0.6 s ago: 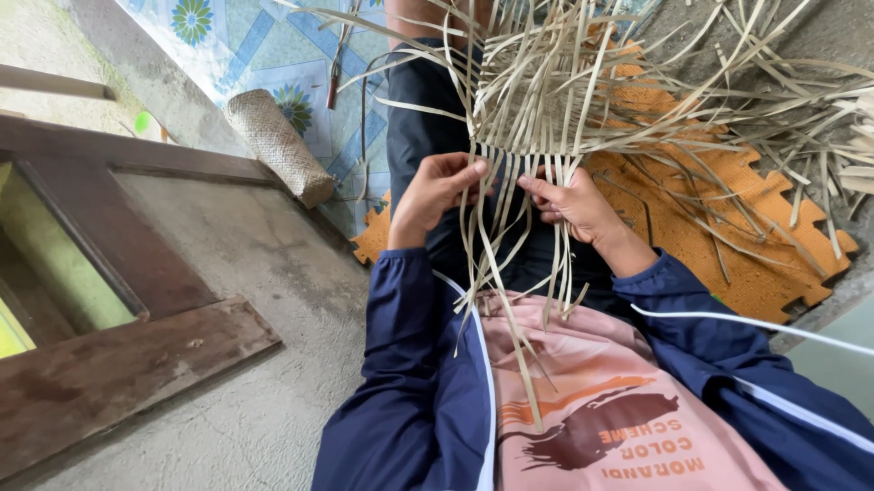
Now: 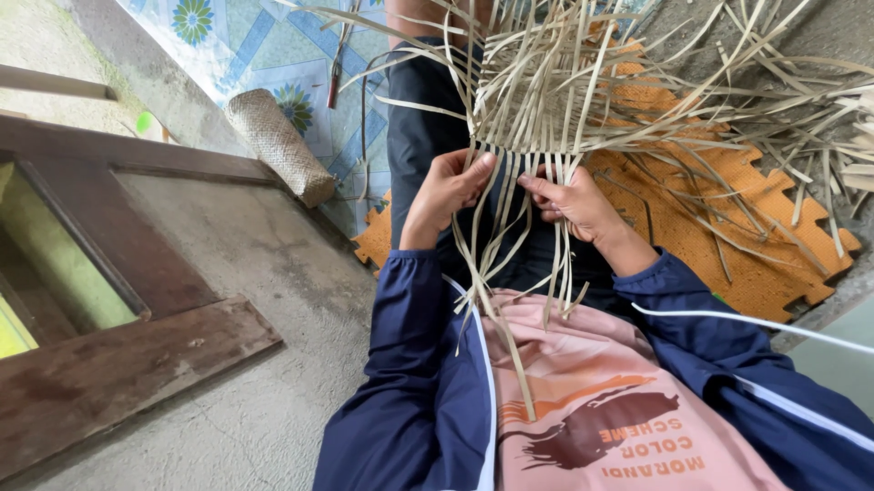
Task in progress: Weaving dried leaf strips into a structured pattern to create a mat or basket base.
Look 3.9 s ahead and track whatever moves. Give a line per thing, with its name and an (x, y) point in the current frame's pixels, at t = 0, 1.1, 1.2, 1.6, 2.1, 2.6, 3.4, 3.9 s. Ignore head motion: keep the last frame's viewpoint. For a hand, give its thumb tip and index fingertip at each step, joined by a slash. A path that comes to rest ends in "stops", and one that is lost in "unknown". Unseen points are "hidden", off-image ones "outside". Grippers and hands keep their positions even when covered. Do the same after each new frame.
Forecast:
left hand: (493, 158)/(490, 168) (522, 167)/(510, 185) (521, 170)/(514, 184) (523, 172)/(517, 183) (523, 171)/(516, 184) (525, 174)/(516, 183) (526, 183)/(517, 191) (531, 190)/(520, 199)
right hand: (522, 177)/(532, 183) (571, 171)/(567, 179) (573, 169)/(571, 175) (566, 171)/(567, 171) (566, 159)/(558, 167) (552, 188)/(563, 164) (532, 177)/(525, 158) (587, 142)/(596, 133)

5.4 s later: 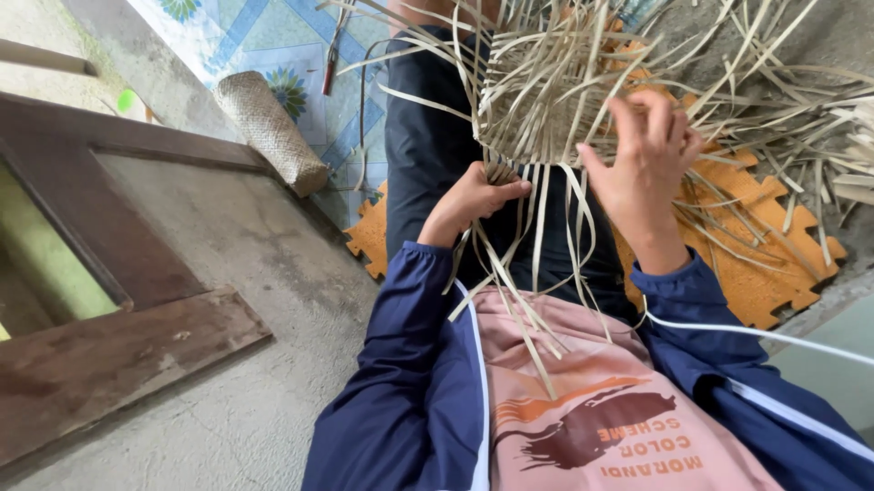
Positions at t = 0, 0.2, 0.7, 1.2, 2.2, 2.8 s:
left hand: (525, 186)/(508, 196) (525, 188)/(513, 197) (512, 175)/(505, 181) (483, 160)/(477, 151) (484, 167)/(514, 150) (477, 167)/(485, 128)
right hand: (577, 146)/(602, 106) (533, 177)/(532, 168) (526, 176)/(529, 179) (523, 174)/(527, 178) (524, 178)/(527, 176) (530, 180)/(527, 176)

